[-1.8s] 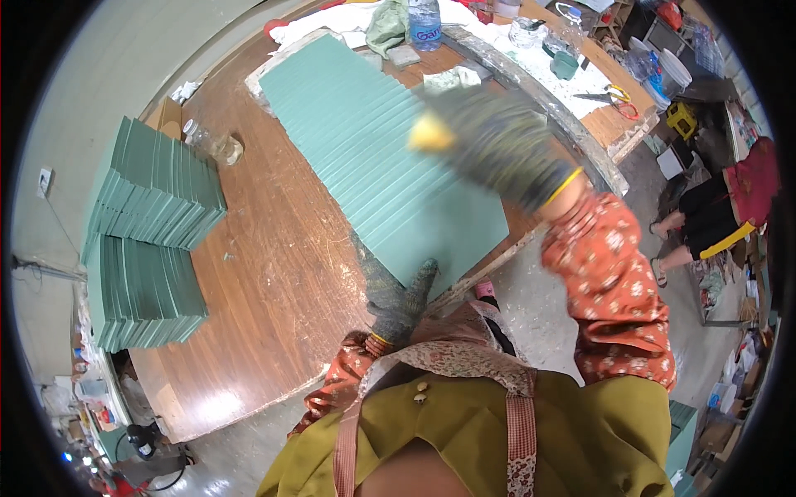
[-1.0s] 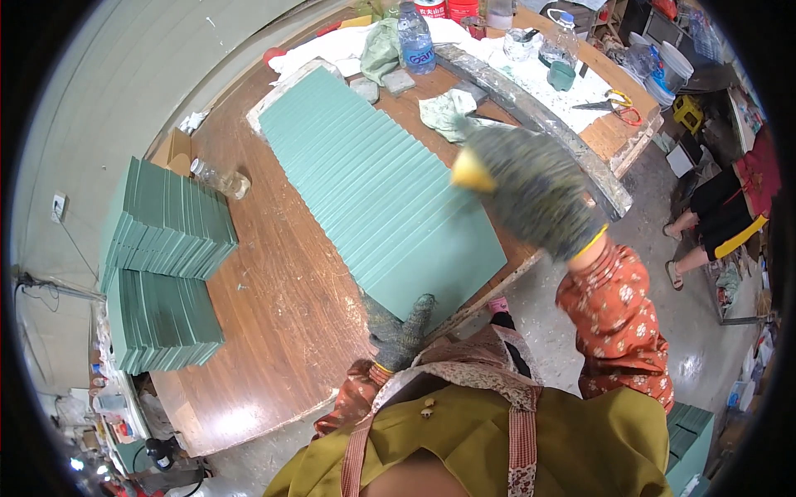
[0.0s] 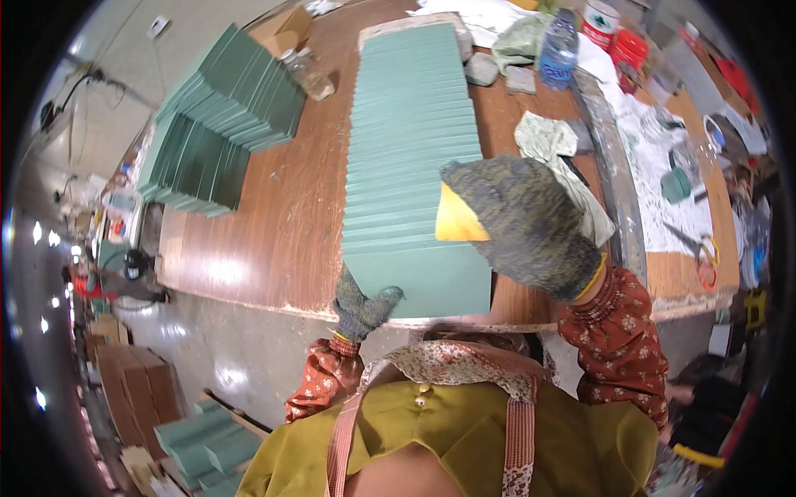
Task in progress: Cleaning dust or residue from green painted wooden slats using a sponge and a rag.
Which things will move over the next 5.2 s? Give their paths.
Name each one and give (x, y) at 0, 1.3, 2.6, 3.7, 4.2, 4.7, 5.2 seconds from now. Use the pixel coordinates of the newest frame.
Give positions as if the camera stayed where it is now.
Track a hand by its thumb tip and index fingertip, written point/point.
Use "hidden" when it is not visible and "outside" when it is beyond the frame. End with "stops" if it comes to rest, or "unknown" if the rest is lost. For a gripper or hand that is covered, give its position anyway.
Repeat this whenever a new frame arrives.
yellow sponge: (458, 219) (526, 193) (525, 149) (494, 104) (505, 90) (478, 83) (495, 72)
left hand: (395, 285)/(379, 255) (393, 291)/(367, 263) (391, 301)/(366, 272) (394, 314)/(362, 275) stops
right hand: (474, 221)/(454, 169) (512, 235)/(536, 146) (521, 178)/(529, 114) (488, 118)/(500, 66) (485, 100)/(505, 61) (479, 98)/(474, 57) (492, 91)/(491, 46)

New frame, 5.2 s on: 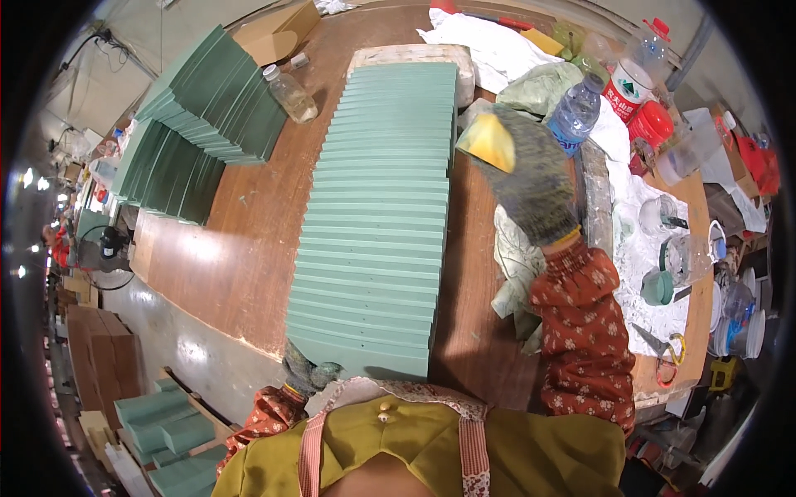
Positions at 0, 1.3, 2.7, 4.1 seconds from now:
yellow sponge: (488, 142) (468, 117) (492, 81) (669, 271)
left hand: (338, 362)/(319, 323) (343, 371)/(318, 325) (347, 367)/(324, 320) (313, 333)/(303, 309)
right hand: (478, 162)/(491, 111) (461, 139)/(479, 88) (482, 90)/(510, 64) (657, 270)/(687, 257)

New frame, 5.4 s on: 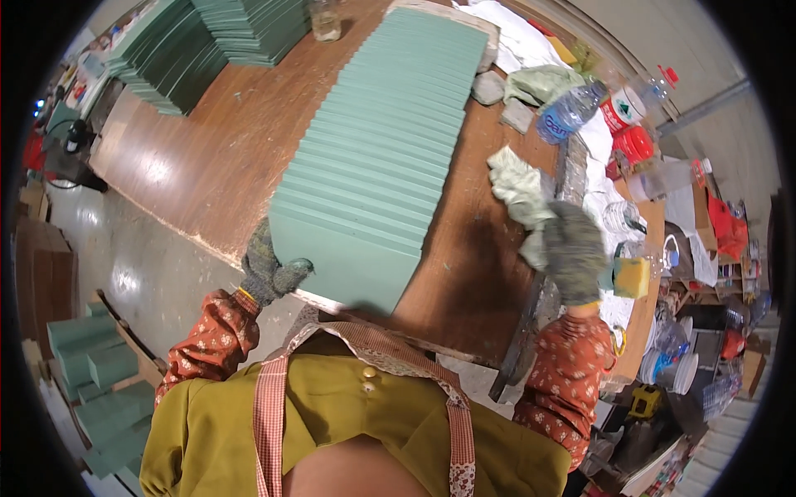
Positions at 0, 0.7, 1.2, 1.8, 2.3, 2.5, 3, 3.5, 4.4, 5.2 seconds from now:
pale green stained rag: (525, 203) (398, 214) (432, 192) (331, 167) (360, 151) (372, 145) (401, 131) (425, 171) (444, 144) (270, 122)
left hand: (310, 263)/(295, 224) (340, 268)/(335, 188) (348, 276)/(347, 207) (365, 253)/(359, 189) (357, 214)/(344, 159) (363, 191)/(350, 140) (332, 196)/(328, 140) (356, 161)/(388, 68) (424, 159)/(449, 140) (263, 136)/(282, 120)
right hand: (551, 220)/(553, 205) (396, 251)/(416, 208) (381, 228)/(403, 187) (289, 190)/(300, 149) (261, 209)/(255, 172) (260, 207)/(253, 173) (385, 225)/(389, 189) (524, 424)/(558, 409) (304, 262)/(301, 237) (301, 255)/(309, 227)

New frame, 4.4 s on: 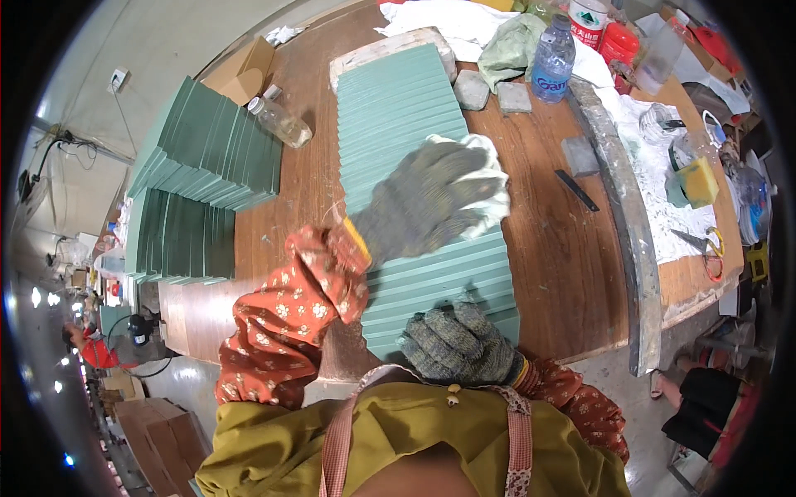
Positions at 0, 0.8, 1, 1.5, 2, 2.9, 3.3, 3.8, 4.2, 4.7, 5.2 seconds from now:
pale green stained rag: (483, 184) (331, 248) (415, 178) (318, 158) (308, 156) (416, 47) (393, 23) (494, 63) (535, 147) (573, 204) (573, 204)
row of green wooden slats: (417, 224) (417, 224) (417, 224) (417, 224) (417, 224) (417, 224) (417, 224) (417, 224) (433, 195) (434, 208) (444, 241)
left hand: (477, 220)/(488, 188) (322, 270)/(330, 248) (382, 215)/(396, 180) (289, 208)/(310, 180) (298, 179)/(310, 164) (415, 72)/(424, 60) (388, 39)/(384, 10) (405, 82)/(391, 63) (429, 75)/(405, 66) (410, 99)/(393, 99) (411, 109)/(393, 113)
right hand: (422, 359)/(409, 343) (417, 357)/(411, 333) (427, 356)/(418, 333) (420, 362)/(412, 338) (463, 203)/(470, 151) (442, 166)/(446, 132) (408, 69)/(429, 25) (497, 71)/(493, 63) (531, 184)/(523, 141) (501, 86)/(481, 79) (484, 120)/(459, 127)

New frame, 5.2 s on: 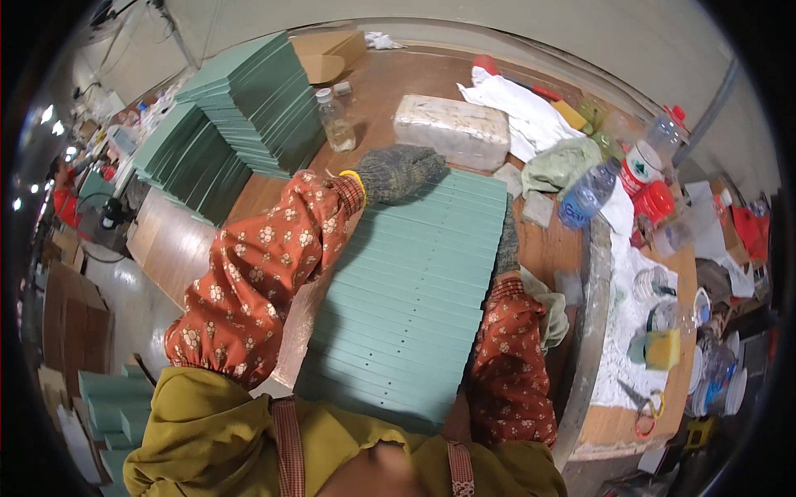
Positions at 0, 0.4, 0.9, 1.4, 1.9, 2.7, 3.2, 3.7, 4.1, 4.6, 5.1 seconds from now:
row of green wooden slats: (413, 298) (429, 306) (449, 330) (423, 304) (402, 288) (390, 247) (397, 248) (394, 256) (414, 243) (421, 242) (417, 253)
left hand: (443, 169)/(426, 163) (460, 172)/(450, 162) (496, 193)/(481, 181) (439, 176)/(439, 148) (410, 153)/(434, 160) (332, 191)/(356, 196) (326, 268)/(349, 270) (327, 220)/(347, 225) (395, 156)/(396, 176) (402, 159)/(401, 178) (379, 163)/(383, 166)
right hand: (500, 206)/(475, 201) (531, 213)/(508, 207) (564, 230)/(547, 224) (463, 165)/(470, 151) (380, 447)/(476, 390) (341, 344)/(450, 291) (353, 390)/(424, 345) (432, 343)/(459, 293) (470, 176)/(481, 168) (483, 198)/(489, 175) (490, 179)/(502, 189)

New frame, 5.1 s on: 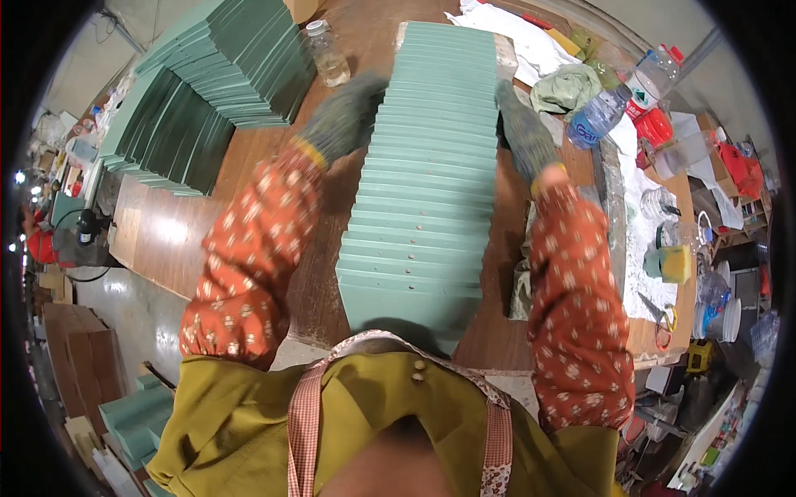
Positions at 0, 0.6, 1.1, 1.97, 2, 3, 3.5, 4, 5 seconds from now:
yellow sponge: (675, 263) (675, 263) (675, 263) (708, 196) (699, 185) (493, 71) (436, 6) (437, 17) (466, 28)
left hand: (381, 91)/(383, 94) (363, 238)/(354, 199) (346, 301)/(331, 250) (384, 321)/(371, 280) (386, 320)/(373, 277) (457, 96)/(405, 39) (399, 157)/(398, 138) (392, 157)/(395, 139) (390, 155)/(398, 141)
right hand: (495, 100)/(505, 110) (478, 258)/(481, 235) (654, 288)/(661, 275) (718, 222)/(709, 191) (722, 207)/(705, 167) (467, 98)/(500, 46) (437, 22)/outside (444, 35)/outside (466, 43)/(462, 8)

